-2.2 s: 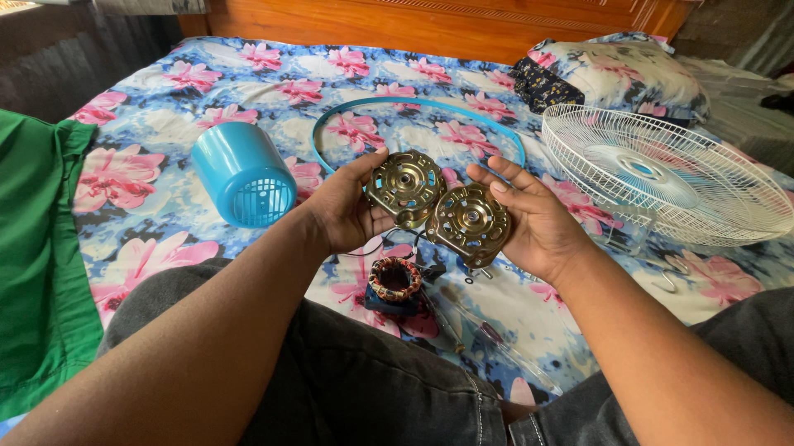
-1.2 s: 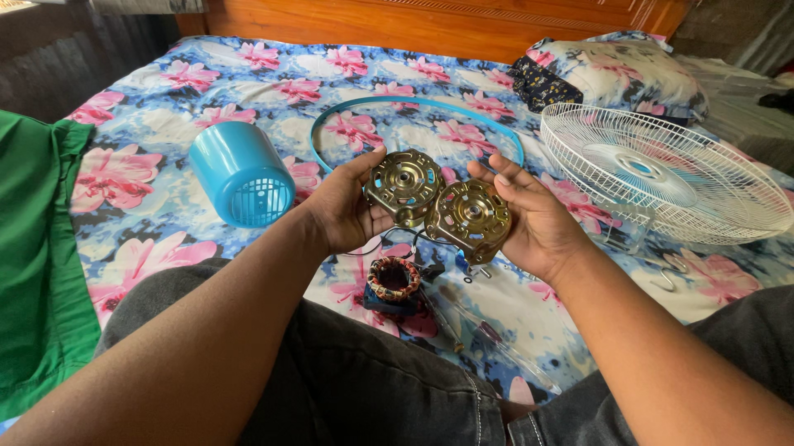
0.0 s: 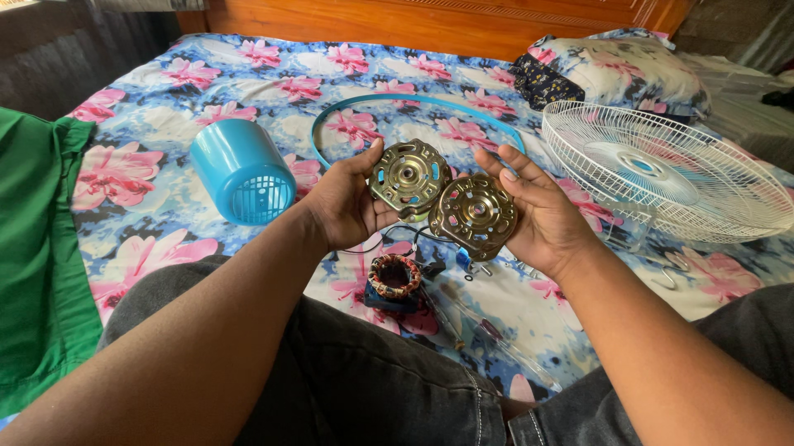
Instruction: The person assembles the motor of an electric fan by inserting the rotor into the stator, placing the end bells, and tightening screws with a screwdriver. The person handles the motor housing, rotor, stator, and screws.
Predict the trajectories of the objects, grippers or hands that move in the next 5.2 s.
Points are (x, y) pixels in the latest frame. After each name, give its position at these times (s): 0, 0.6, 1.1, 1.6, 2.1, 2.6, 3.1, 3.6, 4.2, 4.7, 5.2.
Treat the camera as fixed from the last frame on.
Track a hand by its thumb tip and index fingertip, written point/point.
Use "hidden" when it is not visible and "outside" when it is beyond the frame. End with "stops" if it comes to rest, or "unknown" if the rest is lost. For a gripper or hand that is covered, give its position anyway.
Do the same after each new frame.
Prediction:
brass motor end bell: (409, 177) (408, 178) (408, 177) (401, 201) (417, 207) (407, 185) (399, 165) (393, 162) (362, 191) (336, 163) (376, 172)
brass motor end bell: (476, 214) (475, 216) (475, 215) (492, 190) (466, 207) (442, 203) (398, 219) (392, 220) (448, 193) (397, 192) (414, 145)
left hand: (377, 140)/(403, 161) (377, 141)/(406, 163) (378, 142)/(404, 163) (382, 151)/(427, 181) (395, 168)/(402, 187) (388, 173)/(397, 178) (365, 155)/(393, 167) (364, 158)/(407, 165) (343, 171)/(353, 180) (300, 156)/(322, 158) (380, 174)/(395, 171)
right hand: (505, 177)/(502, 153) (505, 178)/(500, 154) (504, 179)/(499, 158) (528, 175)/(522, 172) (500, 199)/(487, 194) (473, 196)/(467, 179) (440, 214)/(431, 188) (436, 217)/(421, 192) (476, 183)/(464, 182) (411, 169)/(401, 172) (430, 133)/(406, 121)

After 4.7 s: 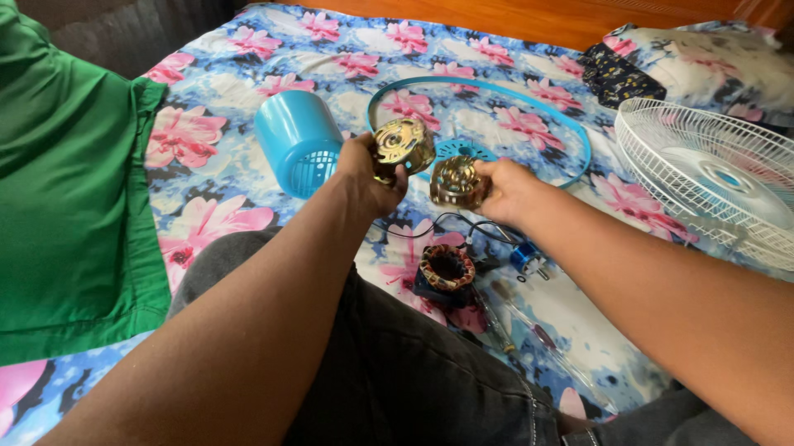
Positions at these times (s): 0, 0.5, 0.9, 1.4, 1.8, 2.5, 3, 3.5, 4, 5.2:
brass motor end bell: (402, 146) (445, 160) (454, 183) (463, 173) (524, 149) (522, 163) (541, 155) (416, 119) (404, 141) (445, 150)
brass motor end bell: (457, 182) (495, 135) (495, 169) (511, 168) (604, 143) (572, 175) (603, 161) (561, 198) (448, 118) (489, 206)
blue rotor with steel shaft: (526, 258) (526, 258) (526, 258) (526, 258) (526, 258) (526, 258) (526, 258) (526, 258) (526, 258) (610, 172)
left hand: (366, 136)/(389, 139) (448, 162)/(466, 160) (435, 141)/(486, 156) (472, 128)/(507, 146) (548, 166)/(519, 46) (570, 192)/(506, 82) (575, 207)/(501, 122) (426, 91)/(413, 104) (386, 114)/(387, 123) (403, 107)/(453, 118)
right hand: (476, 159)/(464, 162) (510, 124)/(486, 108) (512, 148)/(488, 141) (507, 193)/(509, 125) (609, 99)/(534, 122) (554, 153)/(504, 192) (593, 126)/(532, 151) (550, 153)/(534, 189) (434, 130)/(466, 122) (606, 176)/(594, 183)

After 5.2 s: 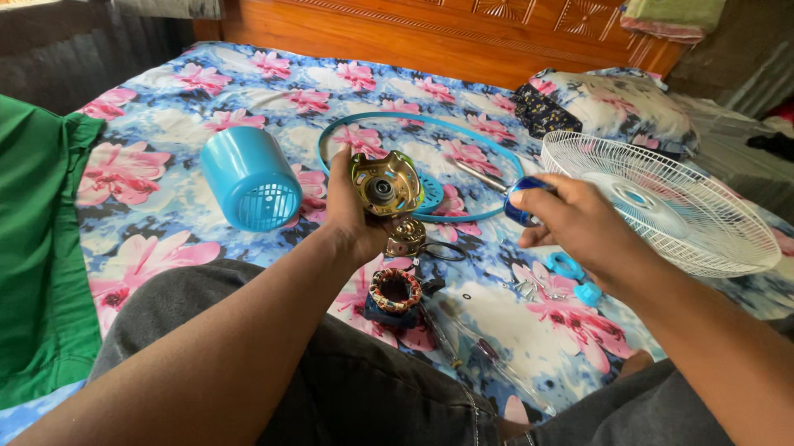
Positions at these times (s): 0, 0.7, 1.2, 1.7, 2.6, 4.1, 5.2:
brass motor end bell: (386, 185) (429, 202) (491, 207) (486, 198) (394, 163) (440, 224) (347, 163)
blue rotor with steel shaft: (525, 201) (494, 229) (505, 206) (501, 202) (391, 142) (452, 218) (346, 147)
small black washer: (466, 296) (466, 296) (466, 296) (466, 296) (466, 296) (467, 201) hidden
left hand: (344, 147)/(392, 155) (424, 159)/(428, 181) (486, 178)/(502, 191) (485, 175)/(491, 174) (375, 125)/(399, 136) (452, 196)/(451, 212) (336, 128)/(358, 146)
right hand: (522, 204)/(516, 210) (475, 245)/(475, 221) (491, 229)/(535, 196) (490, 218)/(537, 187) (474, 295)/(469, 282) (477, 199)/(474, 190) (447, 276)/(445, 262)

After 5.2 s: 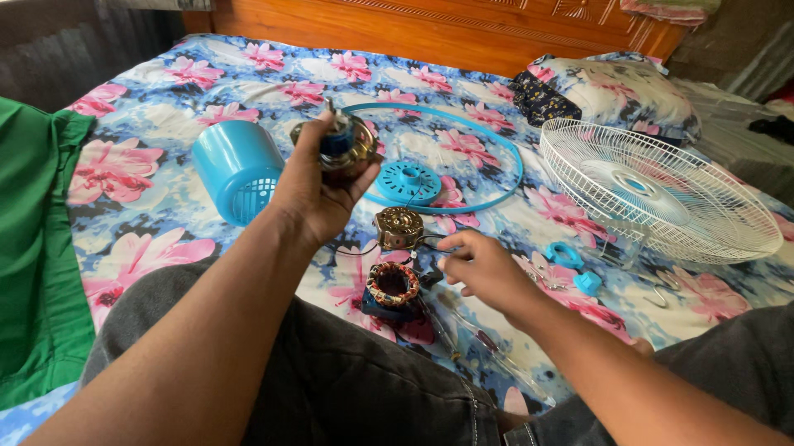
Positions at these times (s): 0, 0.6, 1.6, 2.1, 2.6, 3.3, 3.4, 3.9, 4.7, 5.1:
brass motor end bell: (337, 151) (333, 150) (380, 181) (375, 185) (378, 188) (408, 204) (406, 204) (404, 205) (413, 215) (414, 220)
blue rotor with steel shaft: (336, 135) (333, 132) (381, 166) (371, 168) (376, 171) (414, 190) (412, 190) (410, 189) (422, 202) (419, 208)
stator with copper windings and wires: (392, 291) (392, 291) (408, 249) (485, 187) (544, 152) (482, 139) (480, 145) (505, 147) (449, 160) (442, 175)
left hand: (325, 114)/(349, 134) (321, 113)/(343, 136) (338, 139)/(395, 163) (348, 152)/(389, 167) (350, 154)/(393, 175) (372, 158)/(425, 191) (373, 158)/(426, 191) (369, 158)/(425, 187) (379, 162)/(431, 195) (382, 162)/(435, 197)
right hand: (443, 264)/(441, 251) (425, 277)/(425, 261) (404, 268)/(414, 250) (527, 173)/(456, 191) (558, 147)/(505, 140) (486, 173)/(519, 92) (479, 178)/(512, 95) (524, 138)/(522, 128) (449, 192)/(473, 115) (439, 212)/(461, 123)

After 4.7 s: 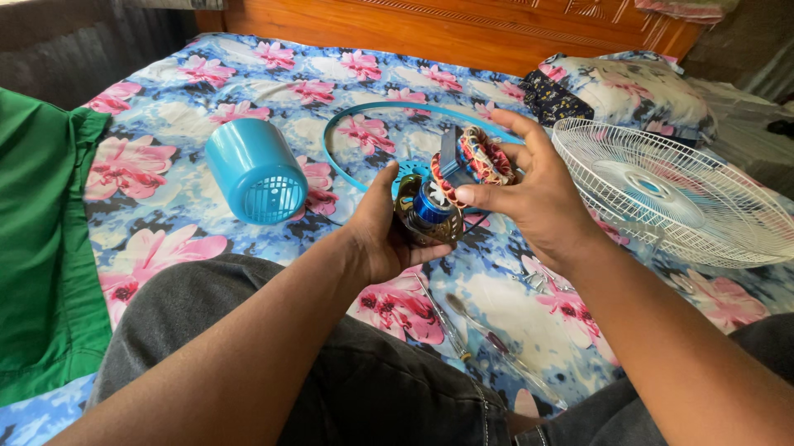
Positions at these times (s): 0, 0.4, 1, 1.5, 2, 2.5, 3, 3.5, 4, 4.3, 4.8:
brass motor end bell: (426, 216) (426, 221) (431, 232) (431, 234) (424, 234) (432, 224) (409, 187) (402, 159) (413, 162) (437, 216) (436, 215)
blue rotor with steel shaft: (434, 203) (431, 209) (461, 188) (462, 188) (451, 194) (447, 180) (460, 190) (458, 168) (463, 170) (456, 164) (454, 162)
stator with copper windings and wires: (469, 162) (461, 178) (456, 192) (455, 195) (448, 199) (443, 187) (447, 188) (448, 164) (455, 173) (451, 170) (449, 169)
left hand: (392, 163)/(444, 197) (395, 162)/(448, 198) (400, 161)/(458, 202) (399, 158)/(459, 197) (432, 165)/(456, 190) (425, 157)/(453, 179) (451, 174)/(453, 180) (437, 150)/(431, 148) (447, 159)/(460, 169) (430, 153)/(462, 161) (426, 145)/(460, 162)
right hand: (463, 194)/(488, 116) (452, 213)/(477, 125) (443, 228)/(462, 141) (439, 229)/(459, 149) (437, 234)/(458, 148) (460, 217)/(473, 132) (461, 232)/(465, 143) (457, 217)/(471, 126) (456, 218)/(486, 124) (458, 213)/(491, 120) (453, 211)/(487, 122)

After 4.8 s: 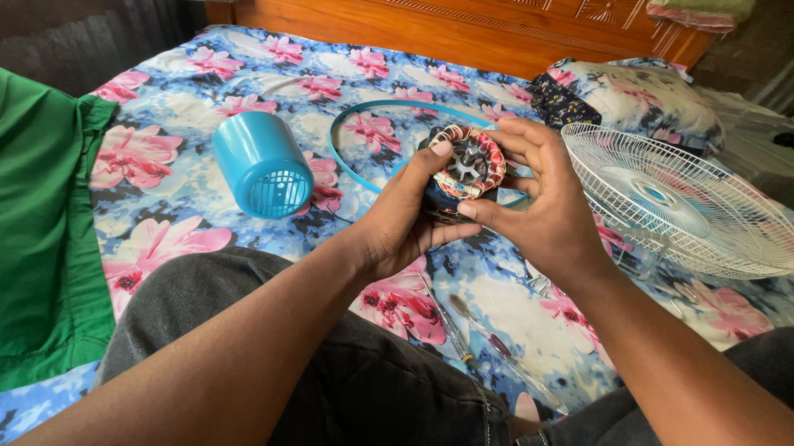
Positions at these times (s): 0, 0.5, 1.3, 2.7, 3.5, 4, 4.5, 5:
brass motor end bell: (447, 214) (440, 207) (462, 217) (460, 219) (458, 216) (421, 201) (314, 145) (363, 155)
brass motor end bell: hidden hidden hidden hidden hidden (421, 234) (421, 234) (394, 222)
blue rotor with steel shaft: (468, 162) (455, 154) (471, 165) (466, 164) (467, 163) (428, 150) (294, 87) (348, 102)
stator with copper windings and wires: (463, 168) (454, 162) (469, 173) (466, 174) (466, 171) (428, 161) (301, 100) (356, 114)
left hand: (441, 144)/(473, 162) (427, 138)/(467, 157) (444, 140)/(489, 168) (439, 141)/(486, 167) (444, 140)/(480, 162) (406, 133)/(433, 152) (267, 76)/(310, 84) (319, 89)/(364, 98)
right hand: (465, 212)/(504, 123) (461, 200)/(518, 108) (528, 151)/(519, 153) (516, 160)/(509, 137) (491, 212)/(483, 138) (509, 191)/(502, 165) (462, 260)/(459, 254) (399, 235)/(418, 196)

